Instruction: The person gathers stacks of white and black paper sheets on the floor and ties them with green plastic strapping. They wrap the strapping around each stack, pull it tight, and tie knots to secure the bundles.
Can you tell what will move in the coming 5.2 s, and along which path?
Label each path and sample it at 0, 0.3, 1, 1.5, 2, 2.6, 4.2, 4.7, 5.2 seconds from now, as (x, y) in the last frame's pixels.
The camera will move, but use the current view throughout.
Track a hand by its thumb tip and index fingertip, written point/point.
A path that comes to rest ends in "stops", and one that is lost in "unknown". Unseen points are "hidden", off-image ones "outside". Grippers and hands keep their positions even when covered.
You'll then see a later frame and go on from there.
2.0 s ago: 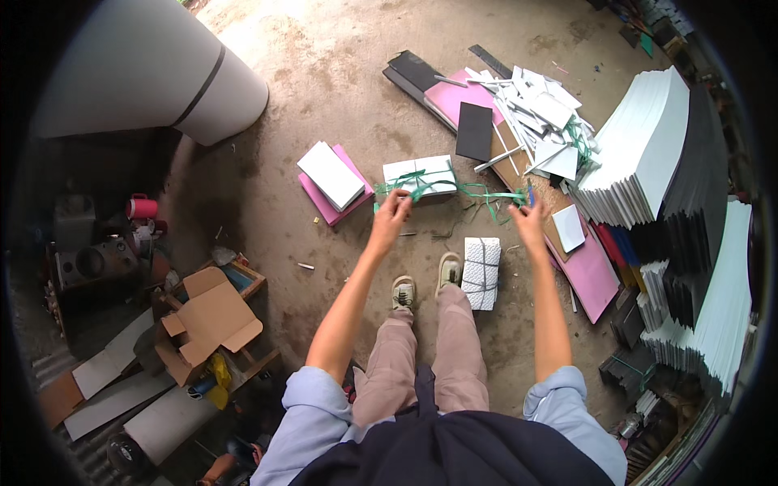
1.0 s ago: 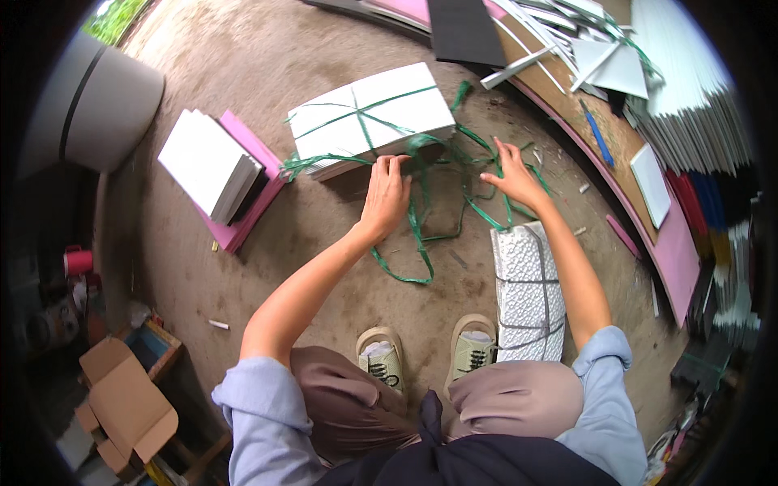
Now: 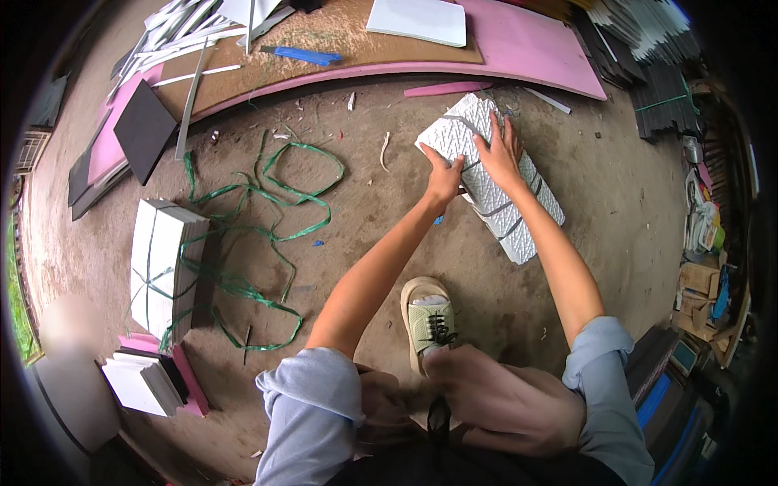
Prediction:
tangled green plastic strapping: (258, 225) (258, 225) (264, 236) (264, 199) (262, 214) (200, 195) (225, 267) (238, 281) (252, 251)
textured white bundle with dark ties: (492, 179) (489, 173) (480, 193) stops
left hand: (461, 157)/(418, 146) (436, 156)/(405, 141) (209, 284)/(202, 283) (237, 236)/(213, 226) (201, 224)/(222, 205) (122, 345)/(130, 358) (156, 284)/(175, 285) (150, 284)/(164, 304) (127, 316)/(135, 315)
right hand: (474, 136)/(495, 111) (447, 133)/(464, 107) (240, 226)/(241, 215) (257, 176)/(262, 177) (227, 251)/(228, 220) outside/(352, 2) (209, 279)/(207, 254) (184, 264)/(196, 256) (371, 106)/(377, 113)

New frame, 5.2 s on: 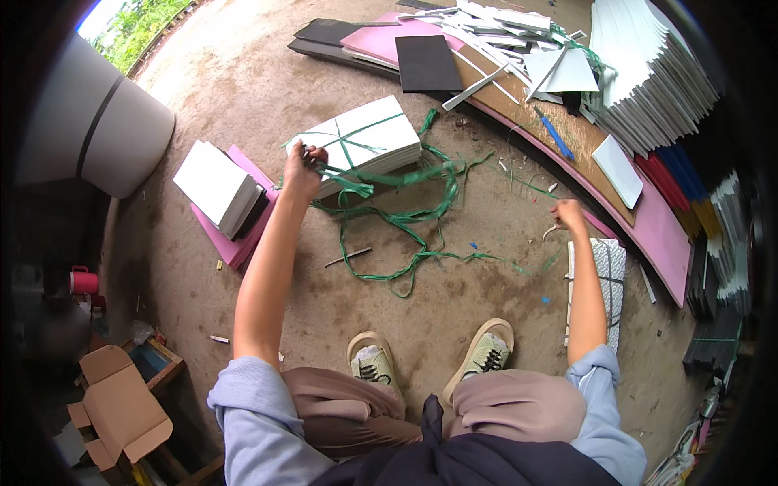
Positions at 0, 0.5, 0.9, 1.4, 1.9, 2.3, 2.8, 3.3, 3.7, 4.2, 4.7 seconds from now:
tangled green plastic strapping: (407, 213) (387, 226) (394, 233) (410, 235) (393, 227) (392, 249) (366, 251) (367, 236) (401, 233) (396, 230) (417, 244)
left hand: (296, 141)/(304, 148) (323, 122)/(326, 136) (306, 197)/(285, 191) (420, 150)/(435, 160) (257, 166)/(267, 172) (290, 172)/(298, 183) (239, 189)/(250, 189) (262, 188)/(250, 197) (402, 190)/(398, 208) (251, 214)/(260, 224) (418, 220)/(430, 196)
right hand: (555, 201)/(552, 208) (418, 218)/(398, 211) (440, 187)/(440, 183) (451, 176)/(451, 169) (588, 206)/(593, 204) (451, 207)/(456, 211) (396, 257)/(402, 254) (387, 211)/(385, 220) (446, 184)/(446, 196) (603, 188)/(596, 200) (465, 223)/(467, 208)

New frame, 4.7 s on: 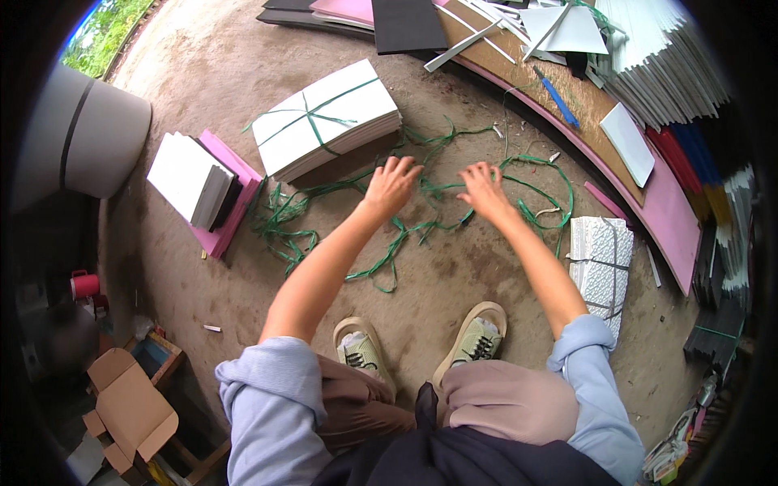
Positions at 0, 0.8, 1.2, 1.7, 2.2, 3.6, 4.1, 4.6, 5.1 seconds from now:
tangled green plastic strapping: (407, 219) (386, 241) (366, 208) (372, 197) (351, 206) (340, 211) (359, 217) (384, 178) (385, 165)
left hand: (407, 192)/(420, 165) (379, 220)/(388, 210) (352, 183)/(340, 172) (440, 194)/(439, 193) (298, 181)/(296, 189) (309, 90)/(339, 95) (332, 110)/(334, 113) (306, 167)/(292, 172) (283, 111)/(286, 126)
right hand: (462, 193)/(464, 176) (415, 237)/(414, 223) (469, 145)/(469, 156) (548, 112)/(542, 121) (563, 116)/(556, 127) (390, 136)/(410, 118) (427, 118)/(420, 113) (552, 144)/(551, 133) (608, 152)/(587, 140)

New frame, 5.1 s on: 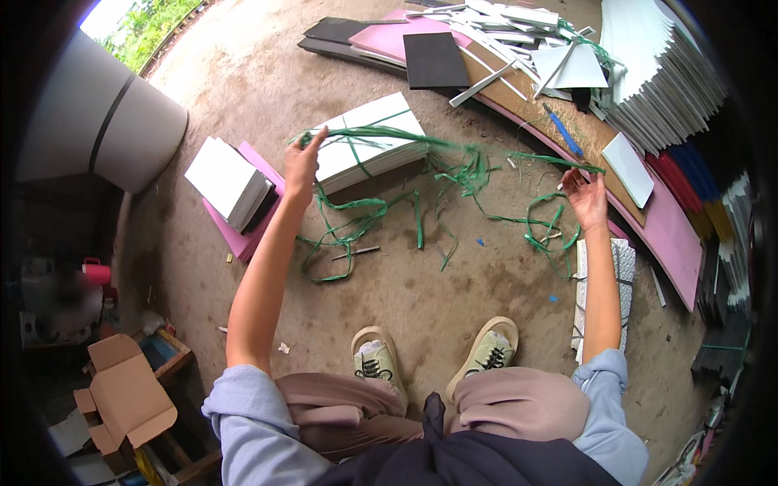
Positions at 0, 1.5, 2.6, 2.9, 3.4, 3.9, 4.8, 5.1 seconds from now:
tangled green plastic strapping: (407, 182) (310, 229) (420, 212) (461, 194) (442, 192) (430, 207) stops
blue utility knife: (564, 132) (564, 132) (564, 132) (546, 125) (534, 154) (506, 139) (554, 129) (558, 135)
left hand: (324, 128)/(325, 142) (173, 232)/(166, 244) (450, 173)/(441, 180) (476, 148)/(466, 157) (456, 141)/(447, 149) (466, 148)/(455, 151) (501, 174)/(472, 148) (455, 192)/(424, 148)
right hand: (598, 171)/(579, 162) (419, 197)/(415, 196) (525, 174)/(526, 172) (544, 143)/(552, 130) (541, 163)/(541, 157) (515, 155)/(520, 137) (556, 138)/(565, 142) (557, 147)/(567, 139)

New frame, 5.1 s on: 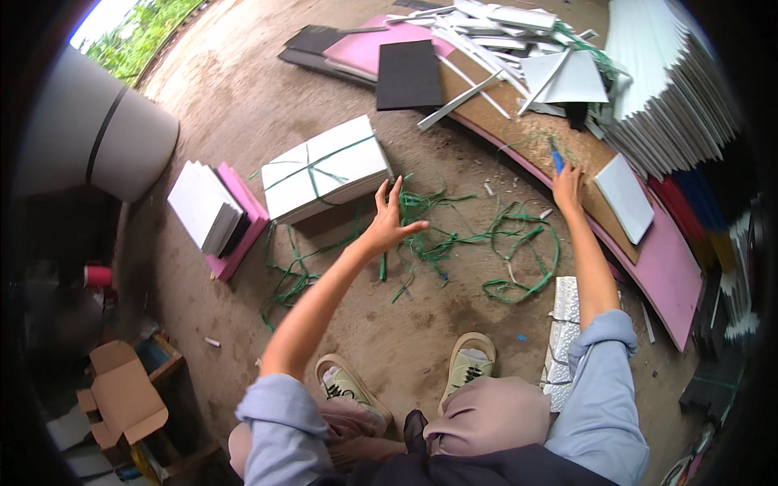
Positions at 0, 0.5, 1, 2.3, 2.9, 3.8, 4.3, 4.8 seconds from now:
tangled green plastic strapping: (389, 249) (389, 249) (309, 262) (245, 301) (250, 300) (278, 312) (270, 285) (276, 279)
blue utility knife: (557, 159) (557, 176) stops
left hand: (426, 228)/(397, 178) (392, 249)/(354, 214) (301, 247)/(307, 255) (269, 296)/(258, 299) (287, 246)/(264, 243) (282, 280)/(269, 257) (342, 260)/(340, 268) (359, 233)/(355, 243)
right hand: (556, 172)/(568, 164) (425, 227)/(431, 202) (442, 239)/(444, 228) (397, 229)/(403, 221) (376, 244)/(383, 235) (396, 259)/(405, 257) (423, 218)/(426, 187) (529, 137)/(535, 137)

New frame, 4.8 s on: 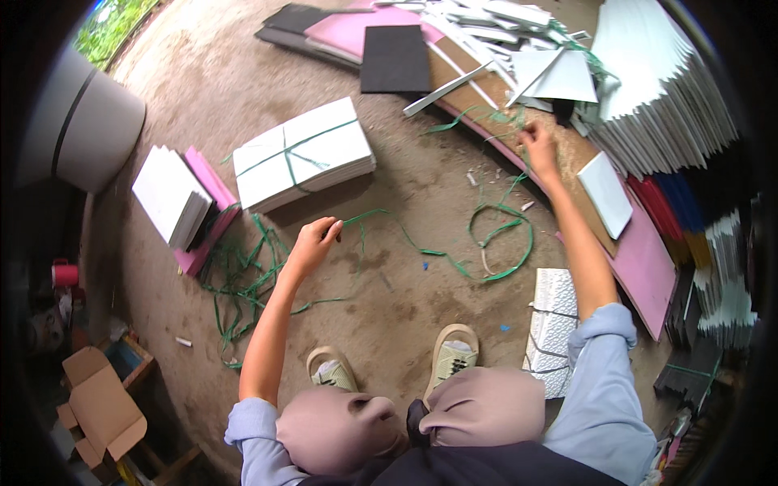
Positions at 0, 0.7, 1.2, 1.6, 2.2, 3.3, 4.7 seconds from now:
tangled green plastic strapping: (253, 273) (253, 284) (242, 278) (235, 292) (248, 269) (247, 280) (247, 280)
untied stack of white and black sheets: (174, 198) (174, 198) (174, 198) (174, 198) (174, 198) (183, 181) (231, 159)
left hand: (341, 223)/(336, 233) (205, 279)/(201, 270) (339, 253)/(334, 239) (405, 225)/(397, 177) (305, 256)/(299, 262) (170, 238)/(183, 232) (211, 213)/(192, 184)
right hand: (519, 130)/(524, 131) (362, 210)/(367, 216) (468, 123)/(473, 126) (525, 103)/(522, 107) (535, 176)/(540, 173) (170, 225)/(161, 198) (230, 201)/(252, 122)

